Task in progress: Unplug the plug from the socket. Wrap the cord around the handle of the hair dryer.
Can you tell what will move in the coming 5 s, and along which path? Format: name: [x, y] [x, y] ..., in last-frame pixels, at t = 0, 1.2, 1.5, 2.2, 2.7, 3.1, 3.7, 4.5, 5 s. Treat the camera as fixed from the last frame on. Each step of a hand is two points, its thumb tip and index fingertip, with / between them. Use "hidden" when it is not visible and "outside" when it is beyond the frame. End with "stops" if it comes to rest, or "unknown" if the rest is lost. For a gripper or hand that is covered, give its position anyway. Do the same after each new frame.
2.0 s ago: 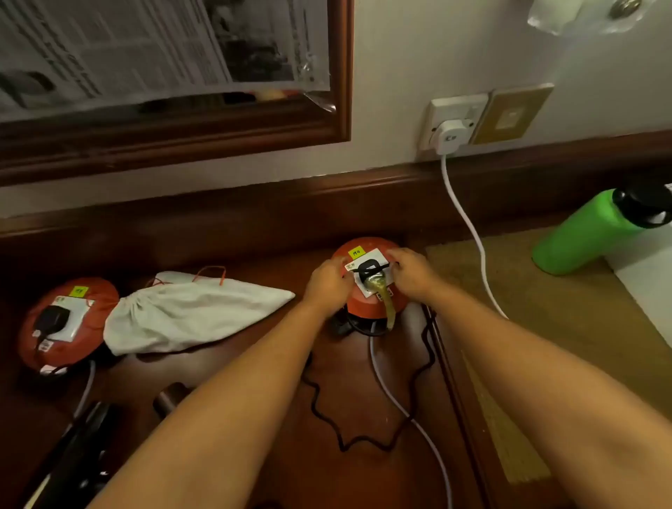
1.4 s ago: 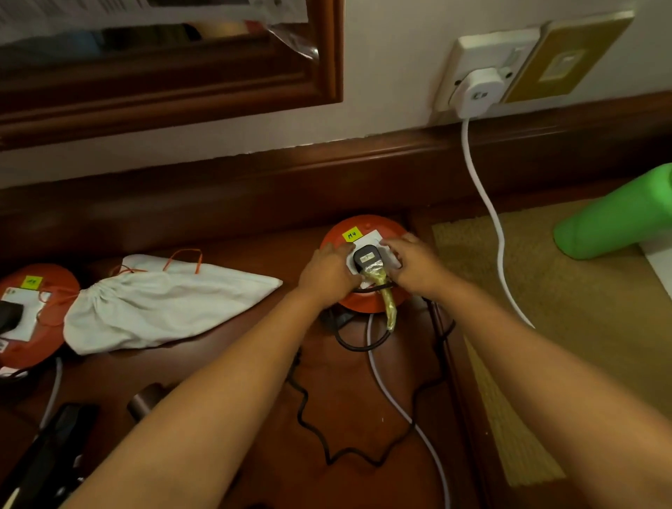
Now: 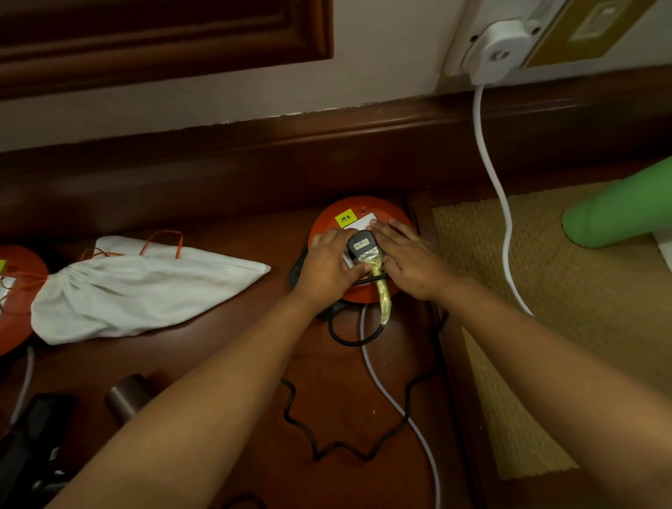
brown hair dryer: [130, 399] [130, 399] [130, 399] [130, 399] [130, 399] [130, 399] [130, 399] [165, 433] [122, 424]
black power cord with plug: [363, 248] [362, 246] [361, 247] [358, 245] [359, 245] [359, 244] [392, 273] [343, 399] [323, 397]
left hand: [369, 266]/[352, 229] [364, 262]/[349, 224] [344, 267]/[334, 219] [345, 274]/[343, 222] [345, 275]/[342, 222] [345, 275]/[342, 222] [341, 268]/[343, 222] [247, 426]/[229, 375] [191, 417]/[181, 389]
right hand: [384, 255]/[372, 225] [380, 251]/[370, 221] [360, 257]/[364, 223] [353, 254]/[369, 229] [353, 254]/[369, 228] [354, 253]/[372, 229] [379, 276]/[400, 262] [339, 370]/[356, 391] [357, 361]/[358, 390]

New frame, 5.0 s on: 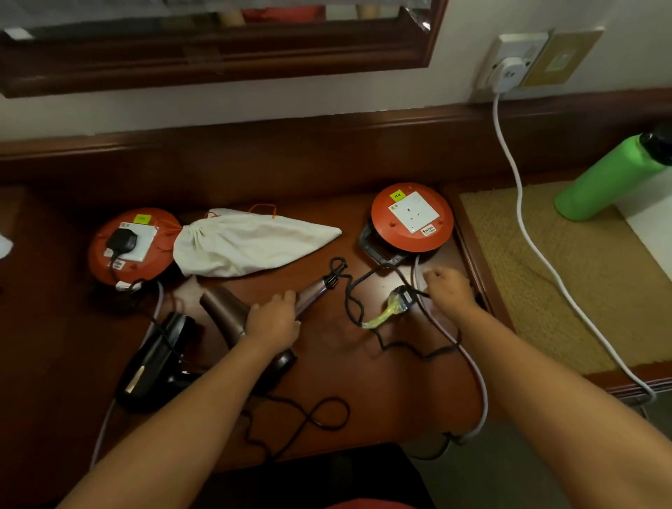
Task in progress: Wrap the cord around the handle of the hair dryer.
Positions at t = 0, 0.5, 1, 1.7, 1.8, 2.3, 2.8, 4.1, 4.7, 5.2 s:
brown hair dryer: [244, 327] [109, 271] outside [2, 214] [10, 206] [67, 212] outside [10, 193] [48, 213] [50, 220]
black power cord with plug: [401, 300] [377, 312] [329, 332] [335, 325] [343, 320] [367, 314] [336, 333] [341, 298] [341, 306] [341, 310]
left hand: [301, 318]/[291, 299] [223, 259]/[219, 226] [199, 228]/[207, 168] [266, 209]/[230, 184] [285, 218]/[243, 191] [301, 191]/[255, 182] [265, 206]/[233, 203] [262, 224]/[230, 199] [280, 216]/[238, 192] [271, 202]/[233, 187]
right hand: [426, 270]/[429, 289] [419, 258]/[421, 255] [280, 197]/[280, 201] [338, 144]/[323, 174] [365, 131]/[349, 168] [351, 177]/[339, 208] [303, 230]/[292, 254] [306, 168]/[311, 179] [315, 167]/[314, 174] [319, 218]/[316, 179]

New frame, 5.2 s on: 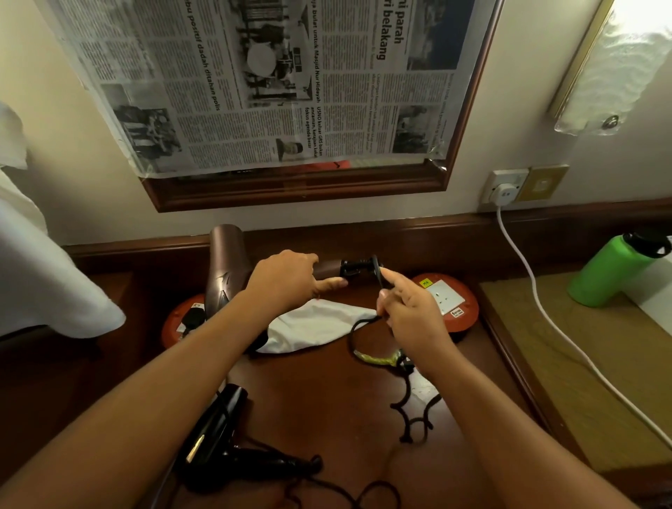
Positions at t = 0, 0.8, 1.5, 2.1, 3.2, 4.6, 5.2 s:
brown hair dryer: [233, 283] [239, 279] [229, 260] [227, 259] [226, 279] [230, 265] [223, 261]
black power cord with plug: [404, 364] [384, 370] [403, 359] [402, 358] [402, 360] [400, 367] [404, 362]
left hand: [347, 280]/[313, 271] [351, 276]/[322, 277] [341, 286]/[316, 273] [344, 292]/[318, 272] [339, 291]/[305, 282] [351, 282]/[320, 279] [345, 301]/[319, 279]
right hand: [385, 290]/[381, 263] [370, 290]/[355, 311] [376, 276]/[371, 282] [371, 250]/[367, 253] [371, 305]/[363, 323] [375, 294]/[373, 316] [374, 266]/[374, 268]

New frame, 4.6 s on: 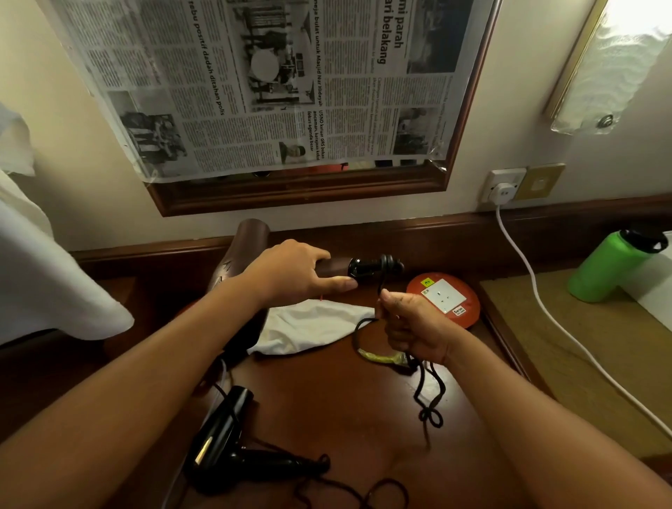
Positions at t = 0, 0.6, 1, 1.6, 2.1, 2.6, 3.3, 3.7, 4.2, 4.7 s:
brown hair dryer: [239, 267] [232, 262] [234, 274] [234, 281] [230, 278] [226, 273] [232, 274] [237, 276] [232, 275] [232, 284]
black power cord with plug: [407, 363] [411, 358] [410, 360] [410, 361] [408, 365] [402, 385] [394, 382] [407, 359] stops
left hand: [358, 281]/[326, 279] [352, 300]/[326, 279] [357, 298]/[325, 284] [355, 286]/[321, 273] [352, 283]/[315, 277] [352, 271]/[315, 273] [358, 287]/[328, 270] [360, 304]/[334, 285] [354, 300]/[325, 284] [353, 305]/[319, 293]
right hand: [381, 293]/[379, 314] [380, 265]/[379, 267] [380, 257]/[377, 261] [382, 275]/[378, 265] [379, 300]/[378, 317] [375, 302]/[376, 339] [382, 312]/[377, 329] [388, 292]/[374, 301] [383, 249]/[379, 247] [371, 266]/[366, 264]

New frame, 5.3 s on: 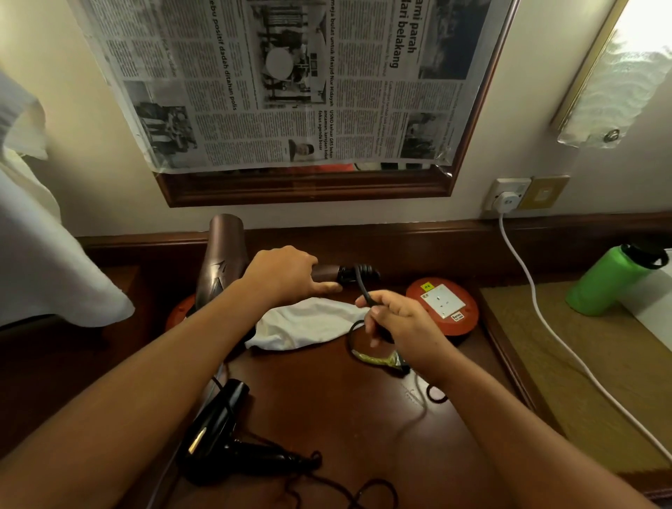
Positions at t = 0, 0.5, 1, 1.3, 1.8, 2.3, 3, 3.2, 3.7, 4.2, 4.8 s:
brown hair dryer: [227, 273] [227, 273] [232, 272] [238, 270] [240, 272] [240, 277] [237, 285] [237, 287] [242, 289] [238, 284] [241, 279]
black power cord with plug: [398, 363] [378, 350] [396, 383] [394, 385] [391, 371] stops
left hand: [342, 283]/[309, 269] [346, 281]/[309, 271] [352, 277]/[317, 275] [362, 276]/[330, 273] [359, 298]/[329, 291] [355, 313]/[329, 298] [354, 305]/[319, 295] [353, 308]/[317, 297] [360, 304]/[323, 298] [355, 292]/[320, 288] [359, 288]/[323, 285]
right hand: [374, 306]/[356, 308] [370, 309]/[367, 340] [373, 321]/[370, 350] [374, 314]/[382, 349] [376, 297]/[372, 302] [378, 271]/[376, 275] [368, 273]/[364, 277] [367, 281]/[362, 285] [368, 279]/[363, 283] [375, 311]/[366, 307] [373, 311]/[361, 337]

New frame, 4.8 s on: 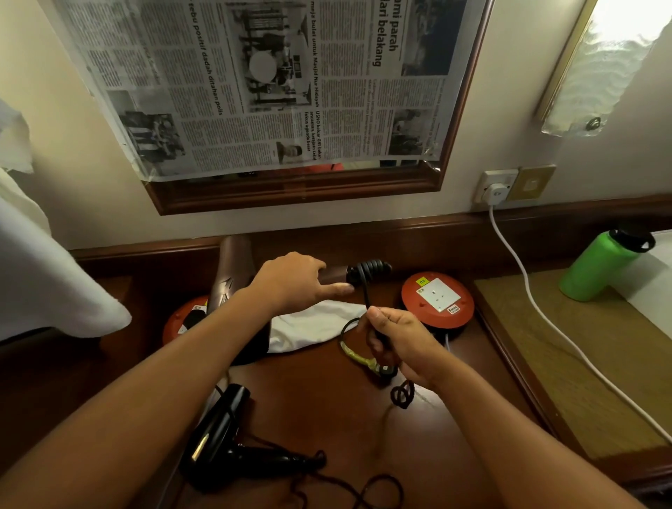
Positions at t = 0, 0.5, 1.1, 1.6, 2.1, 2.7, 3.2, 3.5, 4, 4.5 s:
brown hair dryer: [235, 283] [234, 276] [244, 270] [235, 279] [233, 283] [226, 283] [225, 277] [231, 273] [233, 273] [238, 272]
black power cord with plug: [385, 369] [380, 372] [382, 368] [382, 369] [380, 369] [379, 368] [373, 379] [372, 381] stops
left hand: [353, 285]/[318, 285] [356, 283]/[320, 282] [363, 289]/[329, 289] [347, 314]/[332, 296] [341, 308]/[325, 293] [331, 296]/[311, 283] [336, 284]/[314, 270] [344, 280]/[323, 269] [348, 284]/[324, 275] [352, 289]/[329, 280]
right hand: [368, 308]/[357, 334] [374, 309]/[385, 348] [372, 285]/[381, 301] [361, 265]/[371, 271] [349, 265]/[357, 268] [367, 290]/[346, 281] [356, 291]/[360, 325] [362, 304]/[352, 327] [369, 304]/[375, 347] [370, 310]/[372, 338]

